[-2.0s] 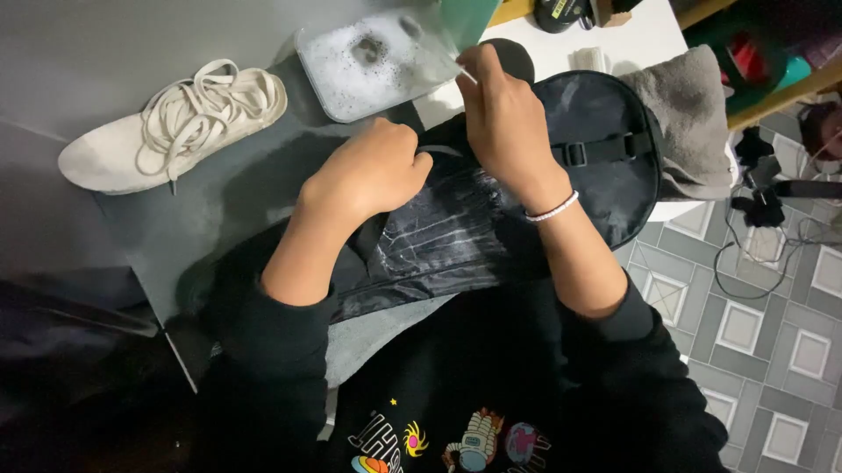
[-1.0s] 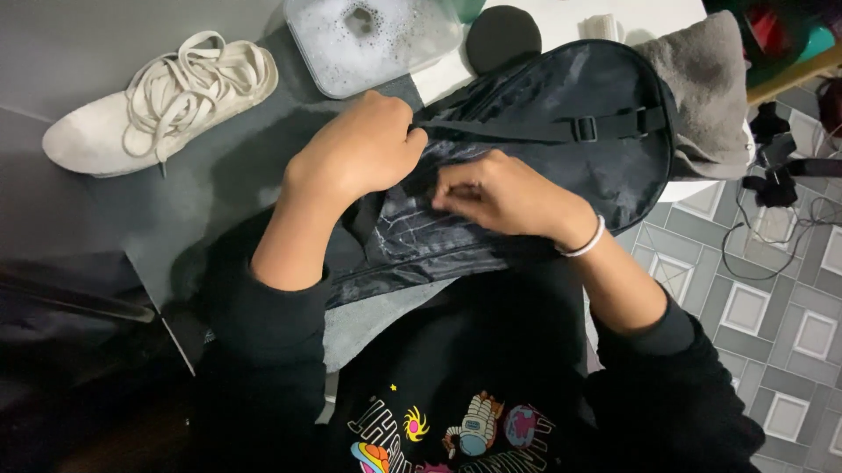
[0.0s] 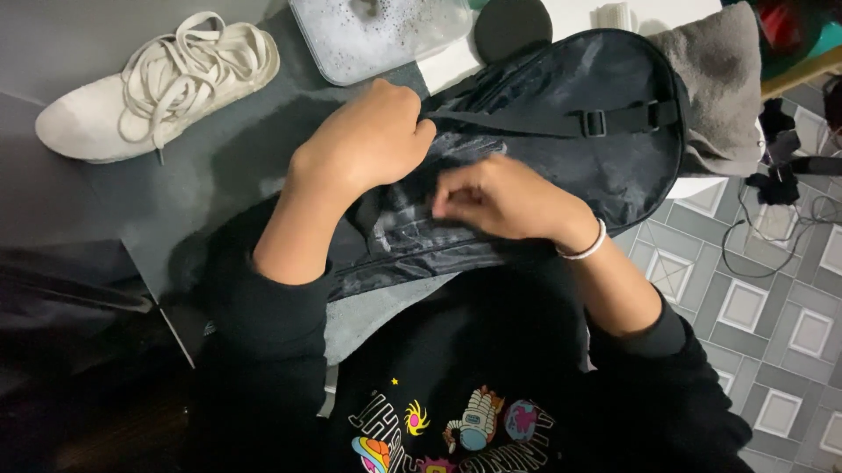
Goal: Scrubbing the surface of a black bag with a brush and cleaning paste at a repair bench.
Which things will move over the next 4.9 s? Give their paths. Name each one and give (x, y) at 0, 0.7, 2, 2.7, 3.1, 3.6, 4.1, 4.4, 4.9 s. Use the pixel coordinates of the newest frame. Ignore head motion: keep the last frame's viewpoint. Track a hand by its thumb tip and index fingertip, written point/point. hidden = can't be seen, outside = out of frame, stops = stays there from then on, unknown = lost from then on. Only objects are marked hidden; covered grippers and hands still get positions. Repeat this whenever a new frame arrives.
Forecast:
clear-handled toothbrush: (421, 217) (415, 215) (441, 219) (455, 203) (466, 207) (479, 205) (496, 217) (502, 188) (512, 217)
right hand: (440, 215)/(436, 220) (434, 215)/(437, 219) (466, 222)/(462, 229) (477, 202)/(477, 207) (490, 210)/(486, 215) (500, 204)/(496, 207) (515, 231)/(509, 230) (515, 199)/(515, 197) (537, 226)/(528, 222)

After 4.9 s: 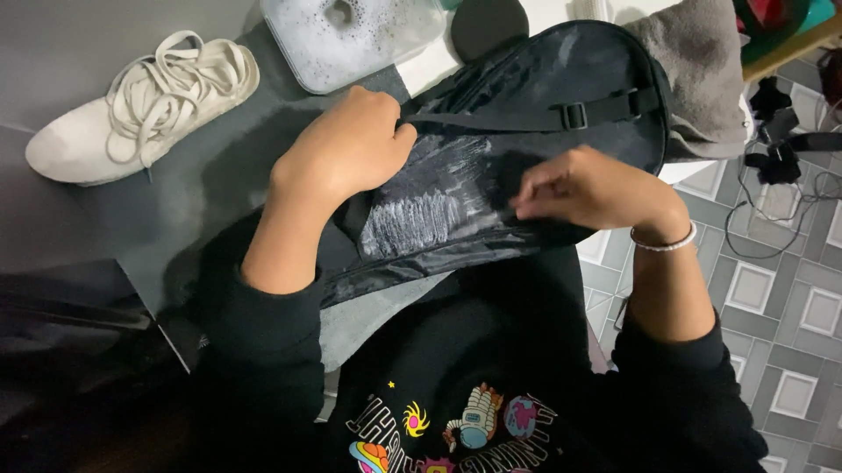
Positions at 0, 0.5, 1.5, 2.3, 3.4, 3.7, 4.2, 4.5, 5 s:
clear-handled toothbrush: (497, 214) (512, 184) (528, 195) (481, 199) (410, 172) (416, 187) (425, 186) (433, 173) (434, 152)
left hand: (395, 130)/(367, 137) (394, 129)/(366, 139) (397, 129)/(368, 139) (397, 128)/(367, 141) (387, 134)/(352, 151) (388, 134)/(357, 147) (389, 134)/(358, 147) (389, 135)/(356, 152) (394, 130)/(367, 171)
right hand: (523, 222)/(514, 218) (533, 189)/(534, 192) (552, 201)/(550, 201) (496, 209)/(496, 206) (423, 173)/(420, 178) (436, 185)/(431, 191) (443, 189)/(443, 191) (448, 170)/(443, 177) (444, 151)/(448, 150)

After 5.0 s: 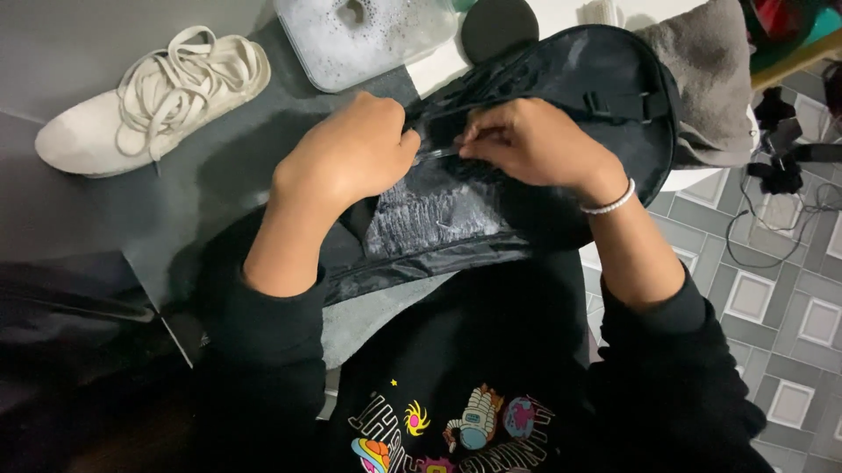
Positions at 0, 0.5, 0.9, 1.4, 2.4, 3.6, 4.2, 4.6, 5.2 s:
clear-handled toothbrush: (445, 151) (451, 181) (457, 173) (463, 141) (477, 163) (494, 149) (507, 119) (514, 122) (514, 115)
left hand: (406, 128)/(378, 168) (411, 127)/(376, 165) (411, 129)/(379, 167) (410, 133)/(383, 171) (410, 132)/(383, 168) (415, 130)/(384, 167) (416, 137)/(378, 149) stops
right hand: (455, 150)/(458, 149) (465, 177)/(462, 182) (468, 170)/(469, 173) (475, 144)/(481, 140) (490, 169)/(491, 169) (511, 156)/(513, 153) (525, 123)/(530, 122) (538, 126)/(533, 121) (536, 116)/(539, 116)

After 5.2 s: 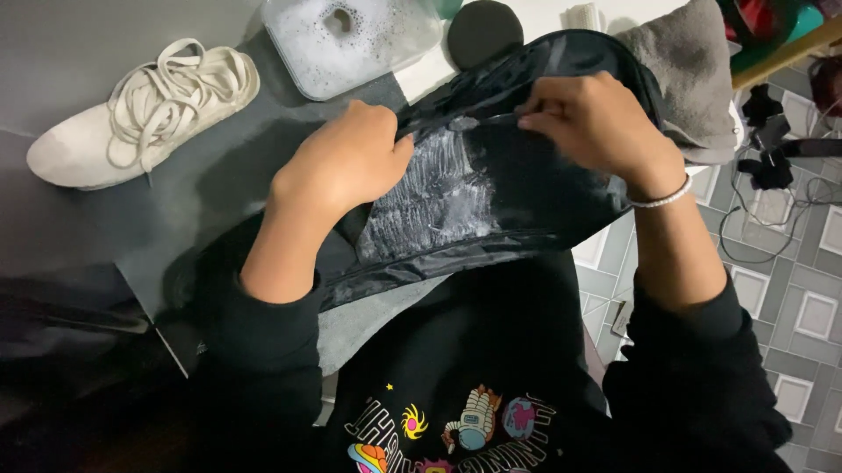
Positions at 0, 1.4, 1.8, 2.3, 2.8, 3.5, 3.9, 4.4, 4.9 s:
clear-handled toothbrush: (503, 120) (490, 139) (481, 154) (497, 184) (425, 202) (448, 219) (434, 231) (487, 229) (497, 243)
left hand: (408, 144)/(370, 160) (405, 140)/(375, 178) (400, 137)/(372, 173) (391, 138)/(365, 172) (387, 137)/(361, 170) (385, 138)/(360, 168) (385, 135)/(360, 166) (386, 137)/(360, 169) (388, 135)/(355, 148)
right hand: (524, 120)/(526, 120) (508, 140)/(509, 141) (498, 157)/(497, 154) (511, 206)/(507, 196) (438, 222)/(436, 221) (455, 233)/(446, 241) (447, 256)/(446, 265) (497, 254)/(494, 257) (510, 269)/(509, 266)

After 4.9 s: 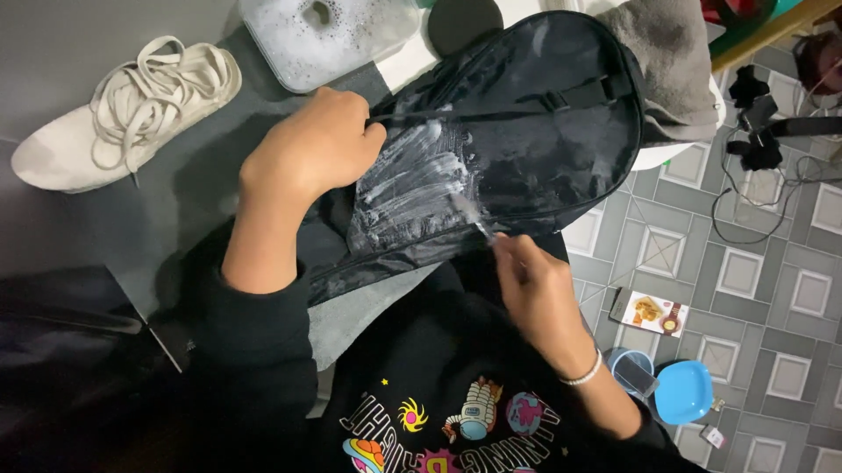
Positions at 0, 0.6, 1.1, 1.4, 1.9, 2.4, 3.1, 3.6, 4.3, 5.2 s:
clear-handled toothbrush: (484, 230) (488, 239) (464, 158) (469, 170) (478, 190) (483, 226) (436, 177) (462, 227) (449, 234) (430, 236)
left hand: (369, 126)/(336, 139) (370, 128)/(339, 138) (371, 129)/(348, 160) (370, 131)/(348, 163) (369, 132)/(351, 162) (372, 134)/(353, 165) (373, 133)/(349, 165) (375, 132)/(347, 146) stops
right hand: (498, 255)/(496, 251) (503, 264)/(508, 271) (485, 180)/(484, 185) (489, 193)/(490, 197) (490, 211)/(495, 215) (499, 250)/(505, 258) (461, 204)/(455, 201) (479, 251)/(485, 251) (467, 261)/(472, 257) (450, 261)/(450, 248)

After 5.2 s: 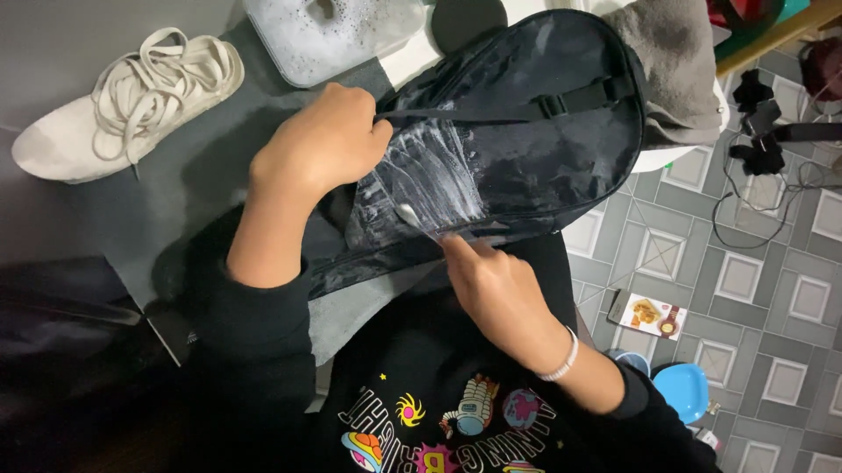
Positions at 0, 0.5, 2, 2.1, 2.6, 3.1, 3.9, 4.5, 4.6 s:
clear-handled toothbrush: (430, 234) (394, 197) (447, 218) (447, 211) (426, 194) (453, 152) (437, 179) (390, 225) (437, 197)
right hand: (450, 259)/(450, 246) (415, 220)/(424, 224) (468, 243)/(468, 236) (467, 234)/(469, 223) (436, 205)/(435, 197) (468, 166)/(472, 168) (453, 206)/(447, 197) (404, 243)/(419, 250) (451, 221)/(456, 226)

